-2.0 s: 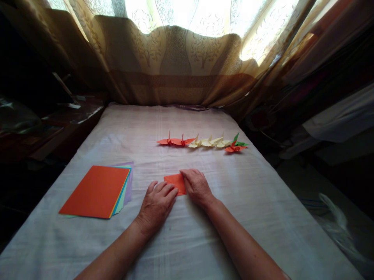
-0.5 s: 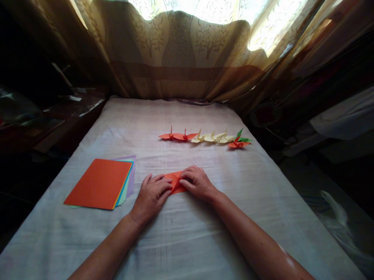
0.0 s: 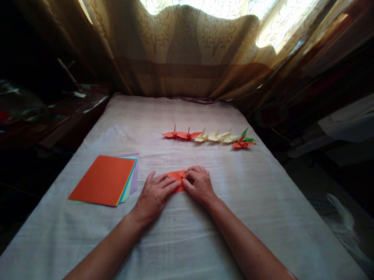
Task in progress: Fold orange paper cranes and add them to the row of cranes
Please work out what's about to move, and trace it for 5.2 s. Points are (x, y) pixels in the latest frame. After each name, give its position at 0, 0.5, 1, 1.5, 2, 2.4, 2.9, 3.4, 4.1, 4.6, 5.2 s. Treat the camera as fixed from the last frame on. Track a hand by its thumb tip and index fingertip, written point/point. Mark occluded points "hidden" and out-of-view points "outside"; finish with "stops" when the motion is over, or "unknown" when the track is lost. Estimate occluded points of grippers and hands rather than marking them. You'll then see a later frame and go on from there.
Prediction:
left hand: (169, 190)/(179, 184) (170, 194)/(180, 189) (170, 196)/(179, 191) (167, 197)/(177, 191) (174, 204)/(179, 191) (173, 205)/(178, 192) (174, 205)/(178, 191) (174, 205)/(179, 190) (174, 204)/(178, 191) (170, 201)/(177, 190) (171, 190)/(172, 193)
right hand: (185, 179)/(185, 182) (183, 178)/(184, 182) (184, 180)/(184, 183) (182, 178)/(185, 181) (183, 178)/(185, 180) (183, 178)/(185, 180) (176, 185)/(184, 180) (182, 182)/(184, 180) (183, 178)/(185, 183) (187, 188)/(184, 187) (184, 184)/(186, 187)

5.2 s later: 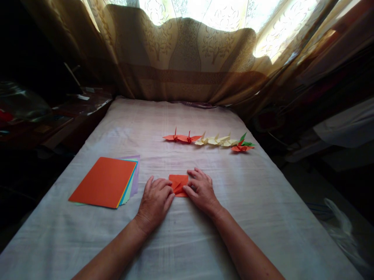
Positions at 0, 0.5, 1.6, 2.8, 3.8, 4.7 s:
left hand: (172, 193)/(173, 195) (172, 191)/(172, 194) (174, 192)/(179, 188) (174, 204)/(179, 192) (170, 204)/(176, 196) (171, 196)/(171, 196)
right hand: (185, 187)/(186, 189) (183, 184)/(187, 188) (188, 184)/(186, 181) (183, 180)/(186, 181) (184, 188)/(179, 177) (176, 200)/(172, 184)

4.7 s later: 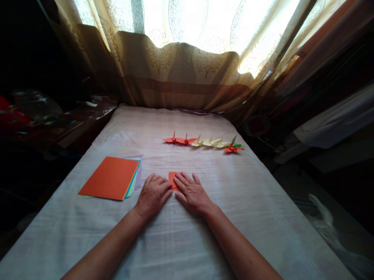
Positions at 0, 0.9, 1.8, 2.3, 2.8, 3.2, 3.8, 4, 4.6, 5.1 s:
partly folded orange paper: (174, 180) (179, 181) (178, 177) (176, 178) (171, 179) (167, 182) stops
left hand: (171, 189)/(172, 189) (176, 182)/(175, 178) (172, 178)/(176, 176) (166, 177)/(174, 177) (163, 193)/(170, 183) (160, 191)/(166, 190) (160, 188)/(160, 191) stops
right hand: (175, 193)/(172, 179) (189, 183)/(186, 175) (192, 181)/(184, 175) (186, 181)/(182, 177) (175, 186)/(172, 188) (174, 189)/(171, 186) (172, 186)/(171, 189) (172, 184)/(171, 188) (173, 184)/(172, 186) (171, 187)/(171, 186)

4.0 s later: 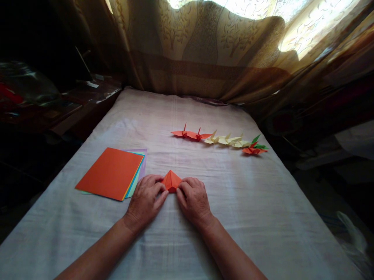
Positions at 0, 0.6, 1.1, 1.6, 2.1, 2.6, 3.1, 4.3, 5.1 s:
partly folded orange paper: (172, 182) (172, 182) (171, 182) (170, 183) (175, 186) (180, 188) (181, 186) (181, 182) (180, 183)
left hand: (166, 190)/(164, 193) (166, 189)/(163, 192) (165, 188)/(163, 191) (156, 184)/(164, 182) (158, 190)/(162, 170) (172, 179)/(173, 175) (174, 180)/(178, 174) (172, 186)/(170, 187) (171, 184)/(168, 186)
right hand: (179, 187)/(178, 191) (181, 186)/(179, 188) (177, 189)/(178, 188) (182, 194)/(176, 186) (185, 189)/(183, 187) (193, 188)/(191, 177) (187, 196)/(182, 190) (186, 189)/(185, 193) (187, 190)/(187, 195)

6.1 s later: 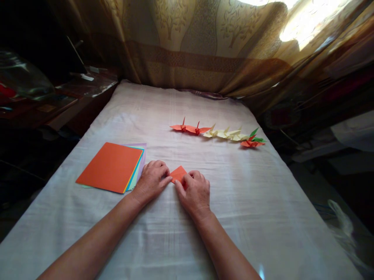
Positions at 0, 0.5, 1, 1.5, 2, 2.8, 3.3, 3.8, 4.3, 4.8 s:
left hand: (171, 178)/(168, 178) (167, 176)/(167, 177) (176, 189)/(180, 185) (180, 188)/(182, 182) (178, 181)/(183, 179) (175, 190)/(180, 185) (177, 194)/(183, 182) (175, 193)/(182, 182) (177, 194)/(181, 182) (178, 199)/(183, 186)
right hand: (177, 181)/(182, 185) (187, 188)/(188, 187) (189, 185)/(188, 176) (202, 181)/(192, 172) (195, 181)/(187, 178) (189, 179)/(187, 178) (188, 177)/(188, 178) (188, 176)/(189, 178) (183, 178)/(188, 177) (192, 172)/(194, 174)

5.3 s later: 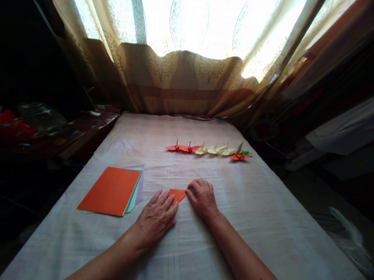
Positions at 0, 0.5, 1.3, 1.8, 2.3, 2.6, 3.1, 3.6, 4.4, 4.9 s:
partly folded orange paper: (177, 195) (177, 195) (178, 193) (175, 201) (178, 197) (177, 198) (171, 200) (170, 200) (175, 200) (182, 201)
left hand: (175, 218)/(178, 205) (164, 216)/(172, 207) (170, 194)/(173, 186) (167, 192)/(170, 187) (168, 201)/(175, 187) (170, 199)/(174, 187) (168, 192)/(165, 183) (167, 191)/(163, 179) (170, 193)/(167, 181) (172, 200)/(175, 195)
right hand: (187, 189)/(188, 190) (194, 188)/(190, 187) (188, 195)/(185, 194) (181, 203)/(180, 199) (184, 201)/(184, 188) (185, 199)/(183, 194) (188, 200)/(179, 195) (174, 209)/(175, 209) (185, 199)/(188, 188) (191, 194)/(187, 190)

